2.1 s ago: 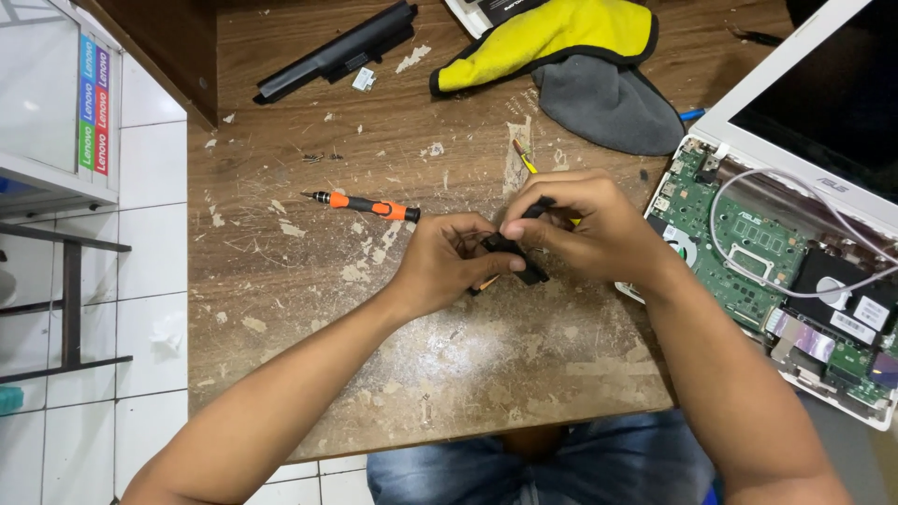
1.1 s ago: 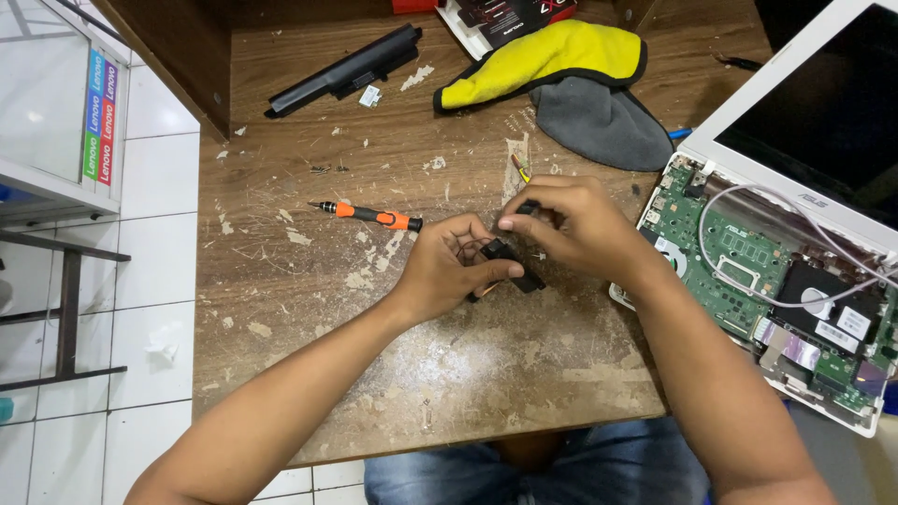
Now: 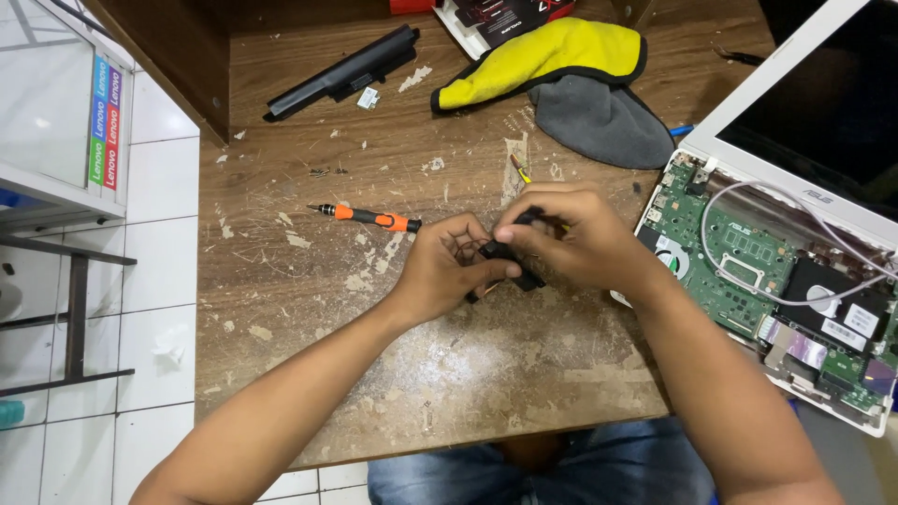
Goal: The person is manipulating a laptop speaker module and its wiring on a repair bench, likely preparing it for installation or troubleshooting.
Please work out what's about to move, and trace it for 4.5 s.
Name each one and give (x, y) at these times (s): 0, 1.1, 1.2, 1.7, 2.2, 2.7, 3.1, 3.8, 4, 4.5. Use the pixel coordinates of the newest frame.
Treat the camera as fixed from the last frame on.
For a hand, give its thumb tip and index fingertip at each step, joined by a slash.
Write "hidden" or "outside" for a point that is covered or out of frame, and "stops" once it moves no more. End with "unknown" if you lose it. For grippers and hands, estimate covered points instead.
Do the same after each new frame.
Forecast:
small black wired speaker piece: (529, 216) (526, 216) (522, 210) (540, 199) (540, 199) (537, 197) (536, 203) (541, 197) (534, 207) (540, 192)
left hand: (514, 272)/(493, 254) (517, 272)/(494, 257) (516, 272)/(493, 258) (505, 247)/(497, 230) (503, 251)/(487, 241) stops
right hand: (495, 230)/(494, 233) (497, 225)/(493, 226) (500, 216)/(499, 216) (509, 202)/(510, 206) (513, 197)/(512, 205) (507, 201)/(508, 203) (504, 207)/(503, 209) (508, 205)/(508, 206) (502, 213)/(497, 215) (508, 199)/(508, 199)

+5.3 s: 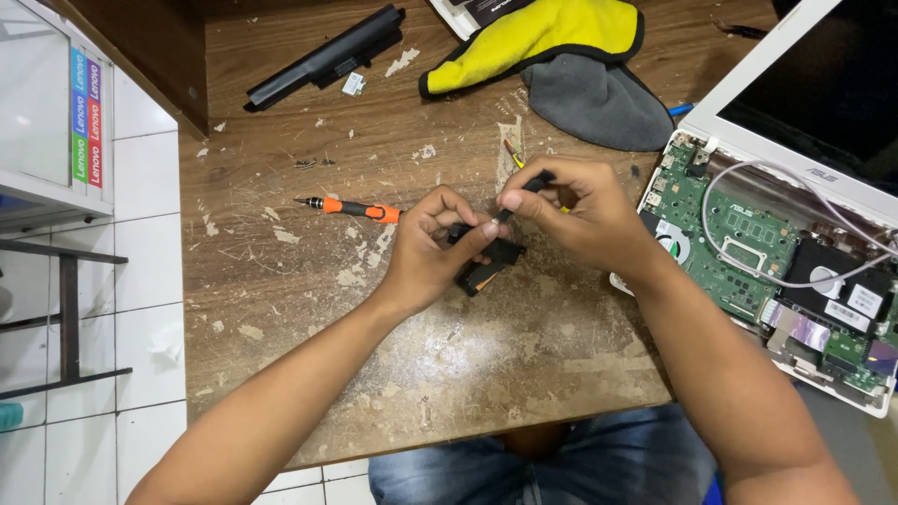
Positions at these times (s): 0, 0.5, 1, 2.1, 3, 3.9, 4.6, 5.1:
small black wired speaker piece: (533, 187) (525, 185) (536, 179) (527, 199) (523, 208) (537, 189) (522, 197) (532, 189)
left hand: (498, 228)/(475, 221) (499, 230)/(477, 225) (491, 221)/(473, 216) (483, 217)/(467, 214) (477, 215)/(461, 206) (488, 222)/(471, 204) (492, 231)/(476, 197) (495, 230)/(481, 199)
right hand: (503, 196)/(497, 202) (499, 201)/(494, 206) (503, 185)/(505, 185) (498, 202)/(496, 200) (495, 208)/(488, 206) (499, 191)/(503, 193) (496, 197)/(497, 197) (499, 190)/(499, 189)

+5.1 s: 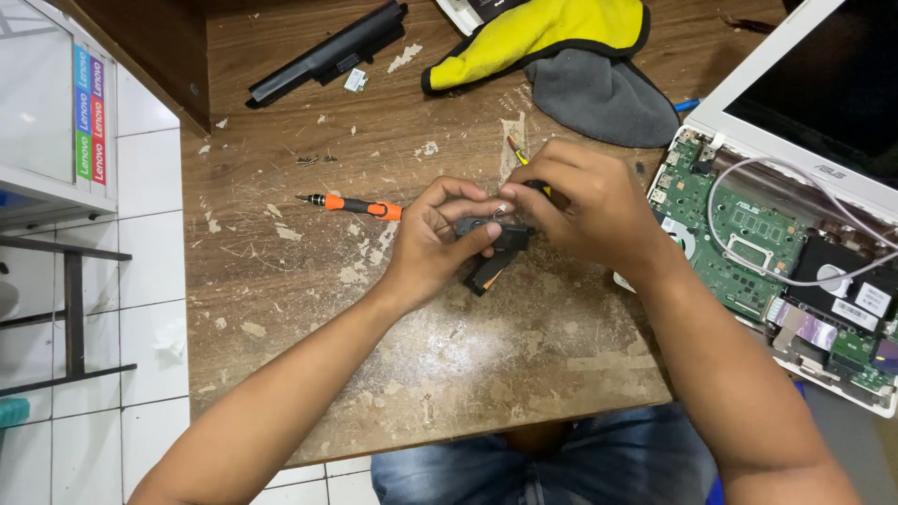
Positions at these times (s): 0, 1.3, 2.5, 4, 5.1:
left hand: (499, 227)/(484, 196) (492, 217)/(472, 205) (502, 234)/(482, 218) stops
right hand: (503, 186)/(503, 186) (501, 196)/(500, 198) (507, 191)/(502, 198) (504, 198)/(502, 203) (503, 203)/(500, 207)

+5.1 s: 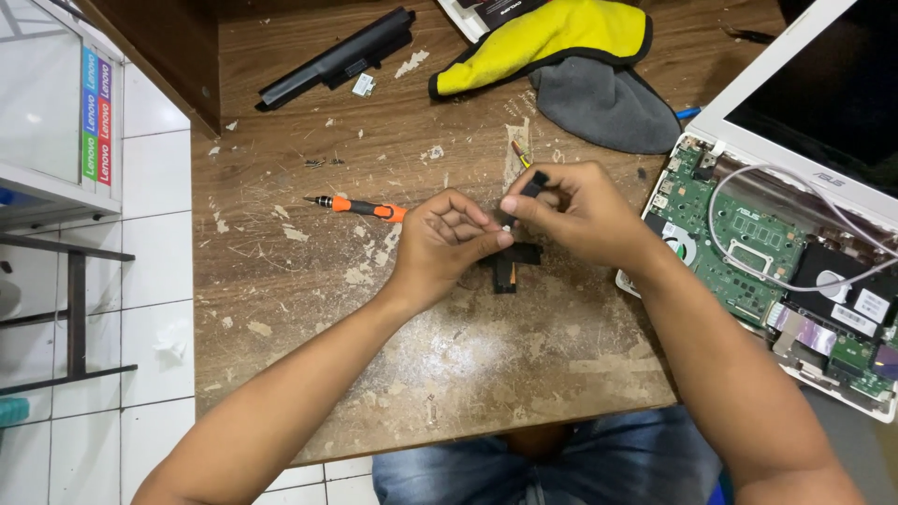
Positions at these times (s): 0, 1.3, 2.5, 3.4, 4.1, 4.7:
small black wired speaker piece: (532, 188) (534, 189) (527, 197) (523, 199) (520, 208) (530, 198)
left hand: (508, 239)/(485, 222) (506, 236)/(485, 214) (501, 231)/(480, 196) stops
right hand: (507, 207)/(504, 210) (503, 208)/(501, 213) (498, 206)/(499, 209) (497, 206)/(492, 208) (491, 215)/(484, 215) (500, 204)/(495, 205)

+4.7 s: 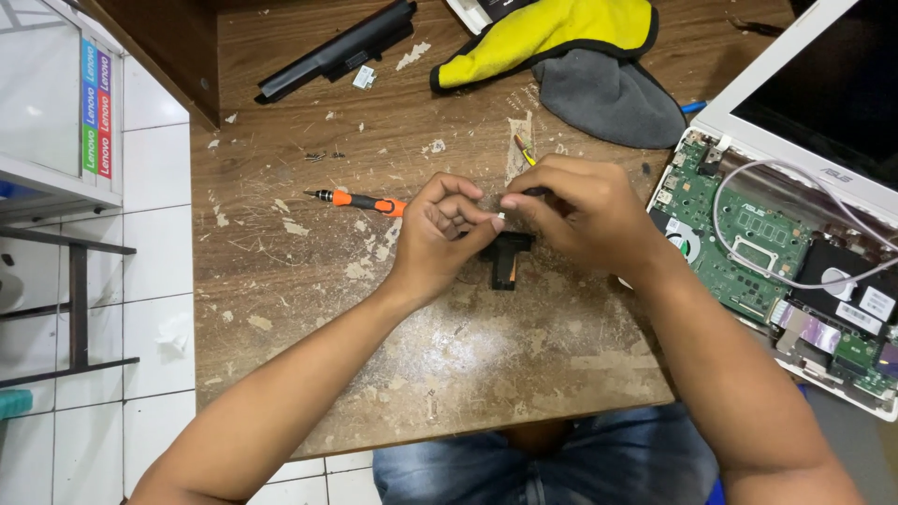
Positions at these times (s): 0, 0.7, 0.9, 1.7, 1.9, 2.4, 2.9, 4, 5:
right hand: (504, 198)/(499, 199) (495, 211)/(491, 213) (502, 202)/(498, 204) (501, 197)/(499, 199) (494, 210)/(492, 208) stops

